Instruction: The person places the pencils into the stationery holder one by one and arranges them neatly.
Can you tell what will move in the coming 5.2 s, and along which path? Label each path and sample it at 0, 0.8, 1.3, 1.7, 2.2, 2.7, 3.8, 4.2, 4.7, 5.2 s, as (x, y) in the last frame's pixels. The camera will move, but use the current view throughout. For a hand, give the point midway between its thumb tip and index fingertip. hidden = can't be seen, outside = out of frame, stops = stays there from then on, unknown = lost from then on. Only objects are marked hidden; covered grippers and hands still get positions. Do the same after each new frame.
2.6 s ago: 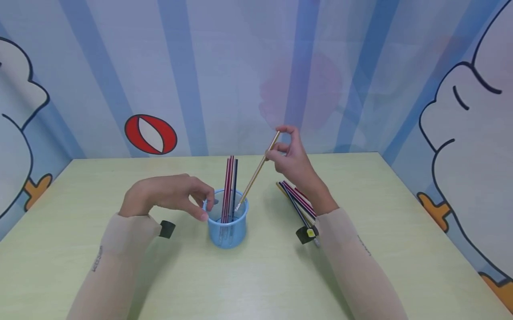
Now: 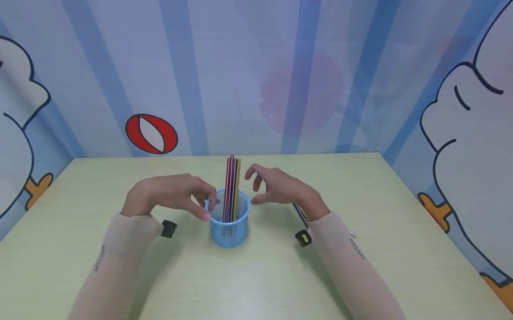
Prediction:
black striped pencil: (301, 214) (301, 214) (301, 214) (301, 214) (301, 213) (301, 214) (295, 205) (286, 202) (275, 188) (267, 181)
right hand: (249, 188) (268, 191) (276, 190) (281, 187) (287, 190) (285, 190) (271, 184) (264, 177) (263, 162) (268, 149)

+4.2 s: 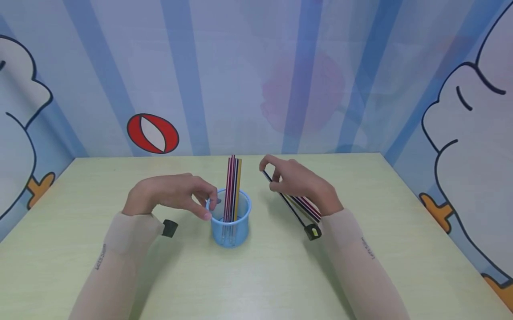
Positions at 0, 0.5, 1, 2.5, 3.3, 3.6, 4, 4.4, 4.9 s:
black striped pencil: (287, 202) (275, 188) (267, 181) (247, 189) (244, 190) stops
right hand: (265, 177) (264, 162) (269, 149) (250, 163) (248, 165) (249, 164) (256, 173) (263, 178) (269, 183)

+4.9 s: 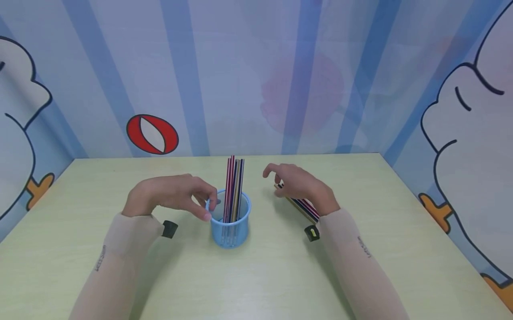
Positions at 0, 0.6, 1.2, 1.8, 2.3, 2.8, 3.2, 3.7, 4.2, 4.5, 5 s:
yellow pencil: (301, 209) (301, 209) (301, 209) (301, 212) (299, 214) (296, 216) (294, 218) (293, 218) (285, 215) (282, 210) (276, 197)
right hand: (268, 183) (273, 190) (279, 189) (282, 190) (277, 189) (273, 192) (271, 194) (271, 194) (264, 182) (263, 176) (263, 165)

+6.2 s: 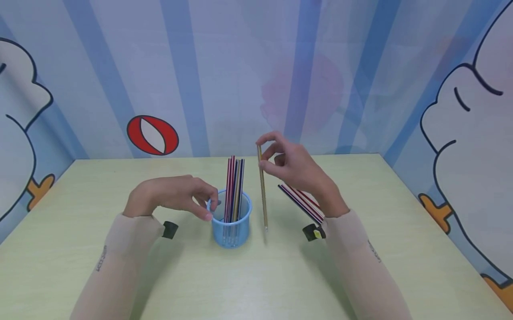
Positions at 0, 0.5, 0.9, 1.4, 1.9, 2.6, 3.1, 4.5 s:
yellow pencil: (263, 188) (261, 175) (258, 169) (249, 183) (244, 191) stops
right hand: (258, 156) (268, 141) (273, 136) (253, 155) (246, 167) (247, 166) (250, 165) (270, 177)

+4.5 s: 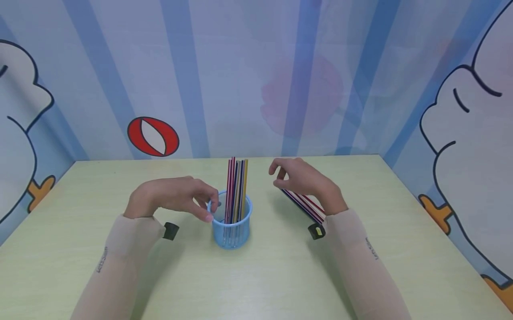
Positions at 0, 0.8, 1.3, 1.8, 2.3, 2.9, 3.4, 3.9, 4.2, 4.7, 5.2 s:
dark blue pencil: (304, 211) (304, 211) (304, 211) (304, 215) (304, 216) (299, 218) (296, 217) (295, 210) (295, 204) (289, 195) (280, 181)
right hand: (271, 178) (284, 186) (285, 195) (284, 196) (284, 195) (282, 195) (273, 196) (272, 187) (272, 180) (270, 165) (273, 150)

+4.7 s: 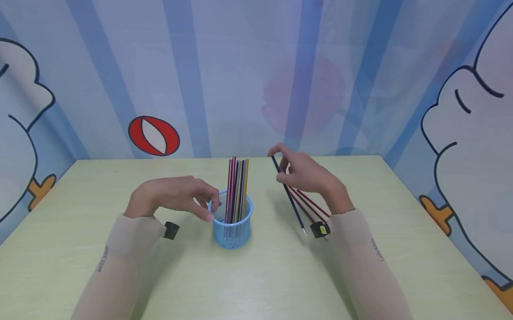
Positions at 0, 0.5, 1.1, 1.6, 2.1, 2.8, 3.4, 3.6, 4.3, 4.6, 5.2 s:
dark blue pencil: (289, 195) (281, 181) (269, 169) (256, 175) (246, 186) (244, 192) (238, 191) stops
right hand: (271, 165) (274, 150) (276, 138) (263, 146) (248, 161) (245, 170) (240, 171) (240, 171) (253, 177) (260, 182) (273, 189)

